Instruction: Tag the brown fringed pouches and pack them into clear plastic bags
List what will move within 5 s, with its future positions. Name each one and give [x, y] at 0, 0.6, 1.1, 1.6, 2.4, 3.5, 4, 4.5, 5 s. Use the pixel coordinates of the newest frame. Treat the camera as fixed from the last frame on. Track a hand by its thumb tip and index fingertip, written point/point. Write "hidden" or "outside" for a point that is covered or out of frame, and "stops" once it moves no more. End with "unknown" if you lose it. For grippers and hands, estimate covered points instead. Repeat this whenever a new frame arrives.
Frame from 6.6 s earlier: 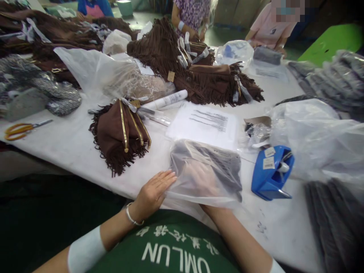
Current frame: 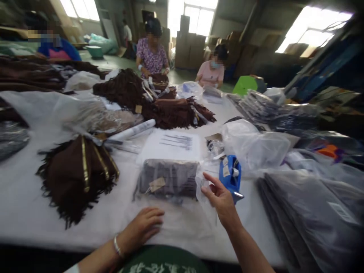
brown fringed pouch: [168, 180] [168, 180] [168, 180] [165, 184] [172, 184] [173, 202] [173, 202] [167, 200] [166, 200]
clear plastic bag: [169, 190] [169, 195] [171, 197] [170, 188] [171, 192] [169, 207] [170, 206] [164, 202] [163, 202]
left hand: [159, 230]/[163, 223] [158, 217]/[162, 215] [138, 226]/[155, 216] [156, 218]/[163, 206] [122, 244]/[141, 213] [133, 191]/[132, 182] [169, 196]/[165, 197] stops
right hand: [204, 188]/[205, 174] [161, 224]/[160, 208] [177, 217]/[177, 205] [186, 215]/[184, 195] [217, 227]/[205, 216] [203, 216]/[204, 227] [218, 212]/[217, 221] [247, 195]/[240, 192] unknown

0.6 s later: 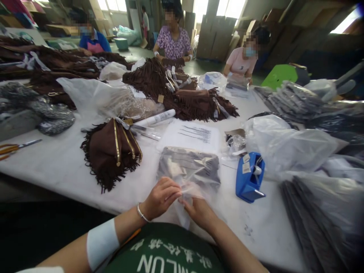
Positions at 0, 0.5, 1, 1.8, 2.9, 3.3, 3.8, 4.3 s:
brown fringed pouch: [189, 167] [189, 167] [186, 167] [190, 170] [190, 186] [190, 187] [184, 184] [183, 183]
clear plastic bag: [189, 178] [188, 182] [188, 174] [189, 177] [186, 190] [187, 190] [181, 185] [181, 185]
left hand: [179, 195]/[182, 194] [159, 200]/[173, 195] [174, 197]/[181, 188] [146, 211]/[162, 190] [155, 170]/[155, 163] [186, 181]/[182, 181] stops
right hand: [180, 202]/[179, 189] [193, 201]/[193, 191] [202, 200]/[202, 182] [231, 218]/[220, 205] [218, 204]/[218, 215] [234, 204]/[231, 212] [269, 192]/[261, 189] unknown

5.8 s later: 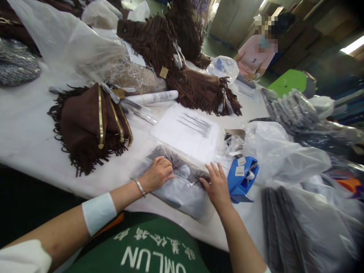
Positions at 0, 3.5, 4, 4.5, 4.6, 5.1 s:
brown fringed pouch: [82, 121] [74, 132] [90, 136] [125, 115] [159, 144] [180, 165]
left hand: [173, 176]/[170, 174] [66, 111]/[59, 101] [95, 101]/[91, 98] [75, 105]/[74, 84] [133, 146]/[133, 135] [166, 173]/[166, 170]

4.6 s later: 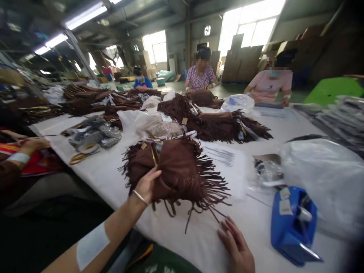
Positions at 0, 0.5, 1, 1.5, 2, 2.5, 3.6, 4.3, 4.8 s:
brown fringed pouch: [179, 173] [202, 196] [204, 198] [210, 211] [212, 212] [209, 204] [206, 196] [202, 207] [204, 213]
left hand: [162, 174]/[162, 167] [189, 202]/[190, 200] [200, 219]/[200, 224] [173, 202]/[174, 195] [162, 223]/[163, 224] [163, 222]/[165, 221] [174, 198]/[175, 200] [161, 193]/[163, 193] [159, 195]/[159, 195]
right hand: [229, 233]/[226, 223] [245, 236]/[253, 225] [221, 232]/[208, 211] [213, 235]/[203, 215] [214, 225]/[204, 209] [213, 221]/[209, 205] [211, 210]/[214, 200] [203, 225]/[199, 209] [175, 216]/[171, 213]

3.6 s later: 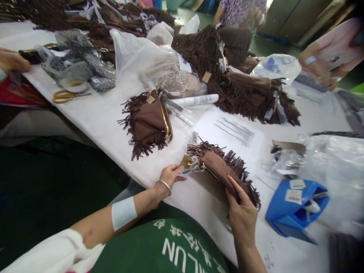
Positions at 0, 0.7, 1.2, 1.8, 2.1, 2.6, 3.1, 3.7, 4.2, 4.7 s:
brown fringed pouch: [225, 173] [219, 184] [221, 189] [224, 192] [222, 192] [221, 190] [227, 182] [226, 181] [226, 180] [231, 185]
left hand: [186, 168]/[186, 168] [173, 161]/[174, 160] [169, 161]/[169, 161] [213, 183]/[213, 177] [182, 164]/[181, 162] [174, 165]/[176, 164] [182, 153]/[190, 153] [186, 186]/[191, 183] [199, 177]/[198, 179] [219, 178]/[218, 183]
right hand: [230, 189]/[233, 178] [215, 198]/[213, 183] [188, 186]/[184, 182] [193, 216]/[183, 207] [198, 203]/[196, 188] [203, 197]/[201, 178] [228, 196]/[224, 173] [215, 183]/[211, 166] [202, 178]/[207, 166] [216, 183]/[213, 168]

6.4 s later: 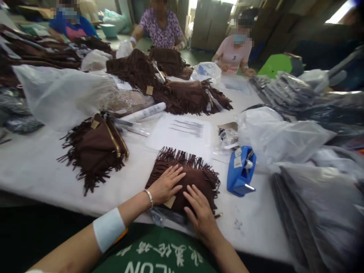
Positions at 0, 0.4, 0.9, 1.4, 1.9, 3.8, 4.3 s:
brown fringed pouch: [183, 186] [184, 185] [186, 185] [177, 185] [181, 189] [177, 190] hidden
left hand: [182, 187]/[187, 175] [187, 213]/[207, 199] [192, 206]/[212, 198] [195, 222]/[205, 217] [149, 160]/[150, 164] [174, 166]/[177, 171] unknown
right hand: [189, 209]/[186, 193] [235, 211]/[231, 198] [229, 212]/[204, 196] [199, 195]/[202, 178] [224, 205]/[218, 194] [175, 195]/[170, 181] unknown

